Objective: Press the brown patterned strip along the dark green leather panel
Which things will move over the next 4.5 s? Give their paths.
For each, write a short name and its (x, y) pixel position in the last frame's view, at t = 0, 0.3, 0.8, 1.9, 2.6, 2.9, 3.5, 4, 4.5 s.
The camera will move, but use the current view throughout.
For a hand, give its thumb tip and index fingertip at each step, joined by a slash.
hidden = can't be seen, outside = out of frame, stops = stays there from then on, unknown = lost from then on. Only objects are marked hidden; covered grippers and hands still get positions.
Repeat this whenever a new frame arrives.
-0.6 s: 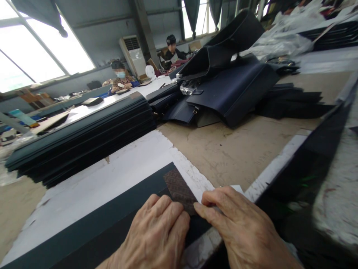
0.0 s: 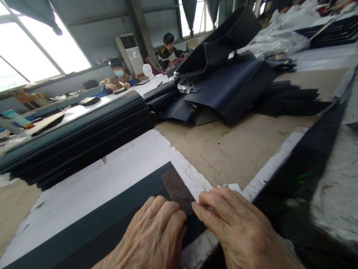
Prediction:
left hand: (173, 222)/(182, 225) (177, 223)/(186, 223) (174, 215)/(182, 221) (176, 221)/(188, 223) (172, 219)/(185, 219) (170, 221)/(182, 220) (165, 211)/(181, 205) (173, 207)/(186, 200) (172, 223)/(186, 217)
right hand: (224, 220)/(192, 208) (222, 218)/(192, 208) (216, 215)/(191, 207) (220, 214)/(193, 208) (220, 217)/(193, 208) stops

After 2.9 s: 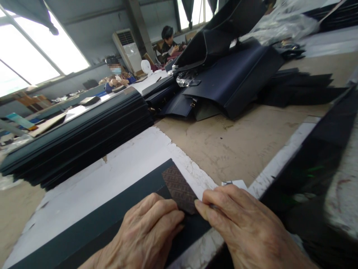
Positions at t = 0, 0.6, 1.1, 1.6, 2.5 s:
left hand: (171, 221)/(184, 220) (166, 211)/(182, 205) (174, 207)/(188, 199) (174, 224)/(189, 217) (178, 215)/(187, 217)

